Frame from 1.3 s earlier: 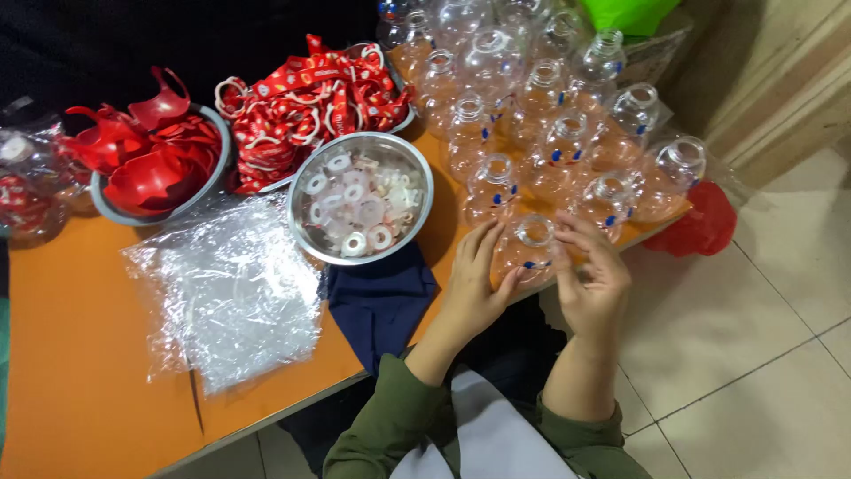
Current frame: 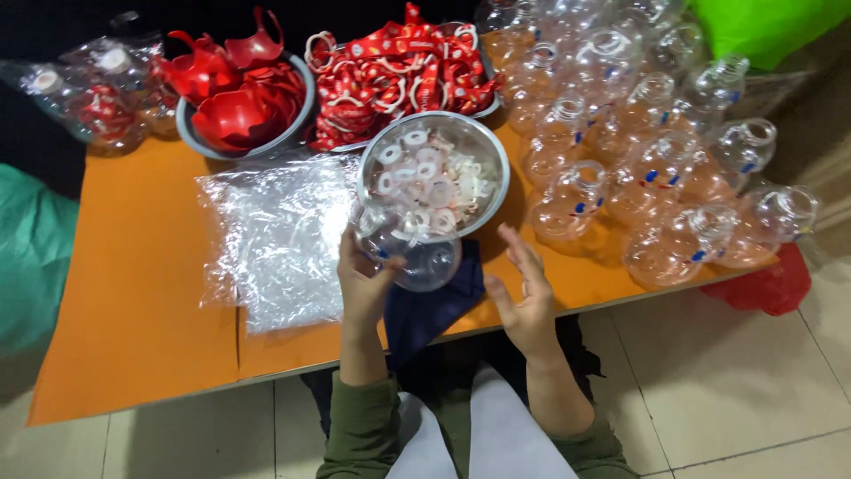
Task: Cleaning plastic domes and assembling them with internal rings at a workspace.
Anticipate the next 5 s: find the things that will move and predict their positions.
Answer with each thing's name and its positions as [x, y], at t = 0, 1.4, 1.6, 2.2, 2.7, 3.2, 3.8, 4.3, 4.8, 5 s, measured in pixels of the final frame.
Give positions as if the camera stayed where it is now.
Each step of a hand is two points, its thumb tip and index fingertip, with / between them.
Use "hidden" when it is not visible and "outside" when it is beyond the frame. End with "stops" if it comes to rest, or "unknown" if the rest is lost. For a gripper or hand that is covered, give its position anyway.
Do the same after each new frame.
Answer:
clear snowman-shaped plastic bottle: [410, 247] [404, 207] [394, 194] [401, 228] [399, 228] [399, 233] [401, 234] [412, 231] stops
navy blue cloth: [432, 303] [421, 259] [401, 233] [460, 200] [424, 212] [425, 217] [430, 213] [443, 212] [444, 217] [450, 211]
left hand: [413, 261]/[362, 209] [372, 219]/[398, 187] [380, 217]/[398, 183] [370, 236]/[367, 189] [376, 235]/[370, 190] [368, 240]/[367, 197] [370, 232]/[370, 187] [386, 233]/[382, 195] [406, 246]/[381, 189] [416, 240]/[377, 192]
right hand: [486, 276]/[506, 230] [484, 258]/[471, 261] [449, 229]/[417, 215] [460, 213]/[470, 193] [428, 223]/[421, 216] [447, 232]/[416, 224] [442, 229]/[421, 221] [448, 219]/[433, 216] [428, 232]/[442, 215] [431, 222]/[440, 190]

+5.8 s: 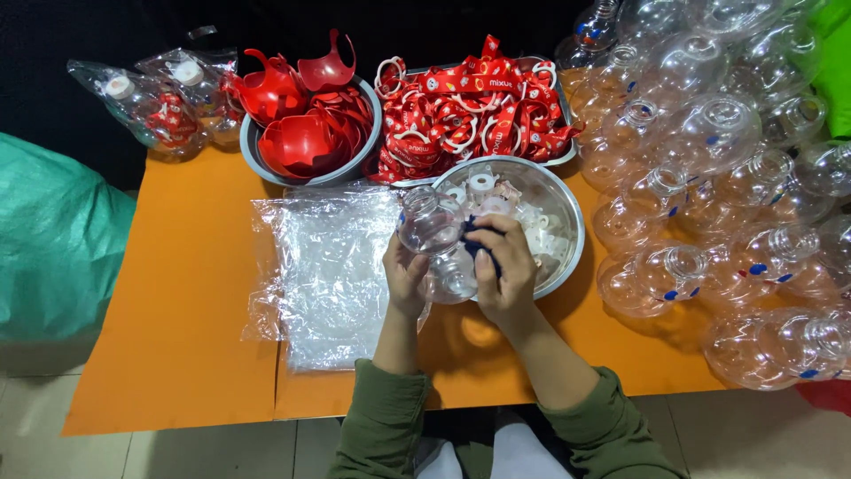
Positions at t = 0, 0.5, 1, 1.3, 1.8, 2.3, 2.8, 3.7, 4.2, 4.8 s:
clear snowman-shaped plastic bottle: [437, 245] [439, 255] [443, 255] [412, 238] [427, 254] [436, 265] [408, 239] [389, 243] [381, 235] [387, 232]
navy blue cloth: [480, 243] [493, 247] [493, 243] [456, 248] [485, 242] [488, 248] [443, 282] [458, 259] [405, 302] [451, 252]
left hand: [429, 257]/[424, 216] [417, 265]/[427, 226] [429, 266]/[429, 218] [406, 251]/[396, 209] [399, 265]/[409, 221] [409, 270]/[422, 230] [389, 251]/[396, 210] [348, 244]/[405, 197] [340, 246]/[358, 207] [348, 246]/[362, 210]
right hand: [482, 253]/[467, 237] [472, 234]/[479, 238] [489, 223]/[513, 235] [450, 266]/[447, 237] [480, 248]/[481, 234] [487, 247]/[470, 244] [441, 302]/[428, 299] [451, 271]/[445, 260] [401, 321]/[393, 318] [425, 272]/[447, 234]

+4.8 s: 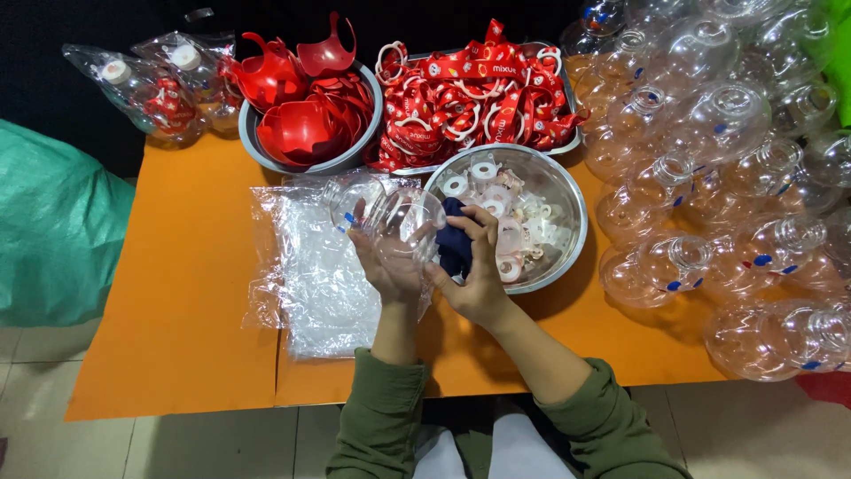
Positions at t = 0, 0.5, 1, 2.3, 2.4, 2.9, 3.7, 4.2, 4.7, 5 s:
clear snowman-shaped plastic bottle: [388, 221] [389, 224] [390, 225] [418, 232] [412, 231] [395, 238] [389, 230] [429, 245] [427, 232] [419, 230]
navy blue cloth: [453, 241] [456, 241] [457, 240] [453, 257] [442, 267] [460, 248] [432, 267] [489, 229] [479, 237] [451, 257]
left hand: [349, 234]/[363, 198] [348, 240]/[357, 201] [355, 239]/[355, 203] [389, 255]/[387, 199] [394, 250]/[386, 200] [362, 248]/[383, 201] [350, 245]/[401, 196] [396, 255]/[419, 198] [372, 250]/[425, 195] [418, 252]/[402, 201]
right hand: [427, 261]/[450, 223] [431, 263]/[451, 217] [429, 266]/[450, 219] [447, 307]/[430, 257] [417, 309]/[408, 279] [461, 297]/[445, 246] [423, 294]/[409, 272] [509, 256]/[512, 211] [476, 262]/[477, 224] [439, 284]/[436, 256]

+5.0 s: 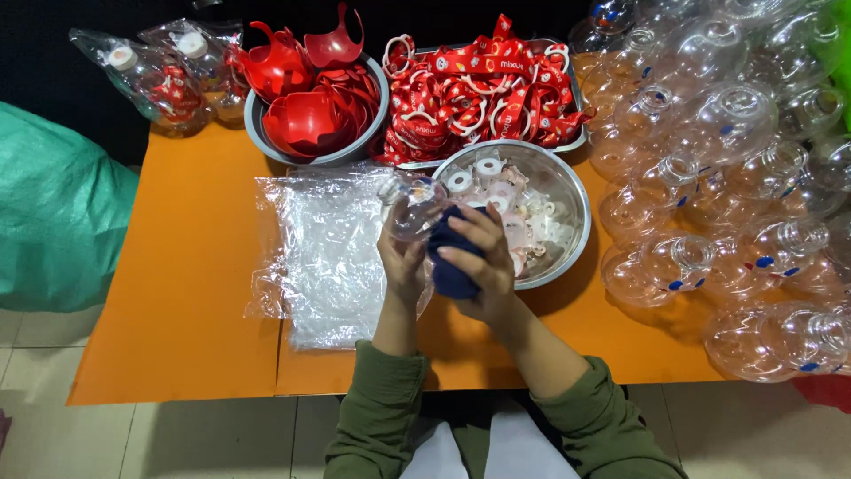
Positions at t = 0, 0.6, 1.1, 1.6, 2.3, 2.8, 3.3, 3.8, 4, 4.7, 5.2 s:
clear snowman-shaped plastic bottle: [424, 225] [450, 245] [429, 240] [394, 228] [404, 228] [413, 238] [421, 249] [415, 244] [415, 239] [429, 241] [423, 237]
navy blue cloth: [456, 251] [496, 237] [487, 230] [467, 239] [450, 275] [473, 255] [483, 239] [478, 245] [477, 238] [470, 256] [458, 249]
left hand: [423, 246]/[407, 196] [436, 257]/[443, 211] [411, 249]/[422, 195] [365, 239]/[392, 189] [352, 247]/[413, 189] [382, 258]/[391, 183] [382, 262]/[402, 186] [385, 258]/[396, 190] [397, 258]/[391, 194] [426, 270]/[421, 198] [419, 260]/[412, 202]
right hand: [443, 279]/[441, 250] [503, 252]/[481, 241] [486, 237]/[468, 230] [458, 256]/[454, 232] [434, 301]/[437, 285] [466, 285]/[461, 257] [489, 255]/[474, 235] [487, 272]/[450, 257] [482, 260]/[447, 245] [466, 285]/[454, 259] [455, 275]/[446, 253]

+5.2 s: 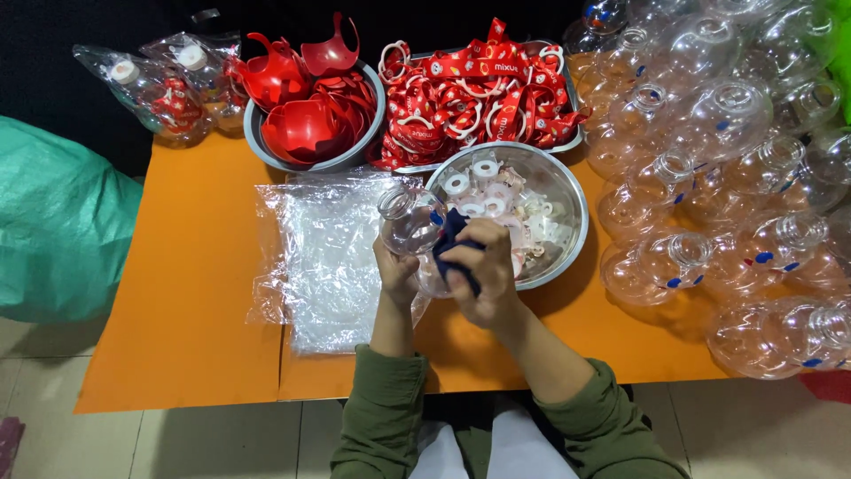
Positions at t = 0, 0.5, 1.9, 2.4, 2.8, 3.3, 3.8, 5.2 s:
clear snowman-shaped plastic bottle: [422, 238] [413, 233] [407, 246] [383, 222] [382, 220] [452, 253] [461, 268] [459, 268]
navy blue cloth: [456, 249] [447, 250] [466, 244] [446, 236] [444, 257] [469, 256] [474, 255] [491, 246]
left hand: [418, 261]/[410, 203] [405, 250]/[399, 200] [358, 233]/[402, 188] [340, 233]/[377, 187] [343, 242]/[364, 201] [448, 262]/[436, 205] [460, 280]/[460, 212] [445, 263]/[455, 219]
right hand: [454, 275]/[444, 253] [444, 277]/[438, 263] [471, 265]/[457, 243] [439, 255]/[434, 231] [461, 322]/[438, 271] [460, 276]/[449, 262] [471, 276]/[456, 262] [488, 260]/[479, 243]

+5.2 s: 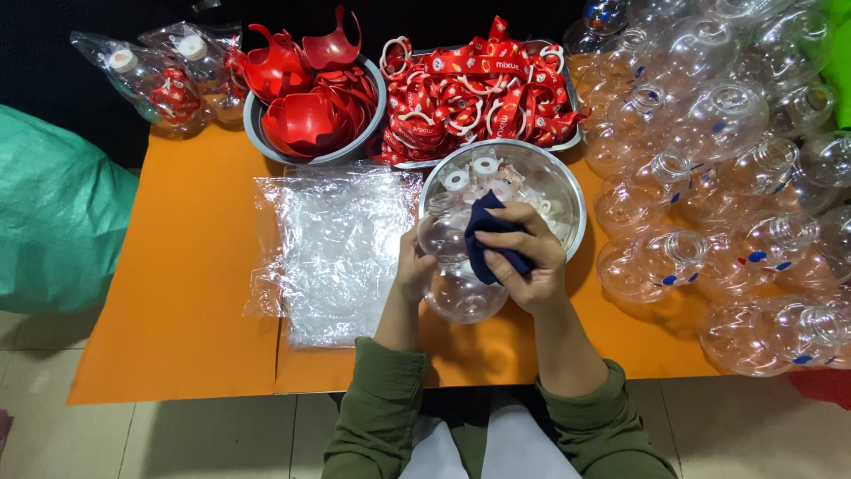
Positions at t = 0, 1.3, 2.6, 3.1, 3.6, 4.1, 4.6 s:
clear snowman-shaped plastic bottle: [459, 262] [454, 281] [477, 223] [457, 248] [461, 241] [462, 246] [463, 232]
navy blue cloth: [493, 239] [497, 261] [527, 230] [506, 229] [505, 235] [498, 241] [488, 240]
left hand: [446, 257]/[456, 214] [436, 269]/[475, 226] [471, 296]/[447, 203] [414, 281]/[437, 191] [443, 277]/[458, 210] [441, 262]/[459, 209] [442, 244]/[443, 196]
right hand: [489, 253]/[481, 236] [487, 265]/[470, 230] [525, 234]/[537, 180] [507, 230]/[489, 204] [501, 236]/[492, 202] [477, 250]/[482, 221] [470, 247]/[469, 217]

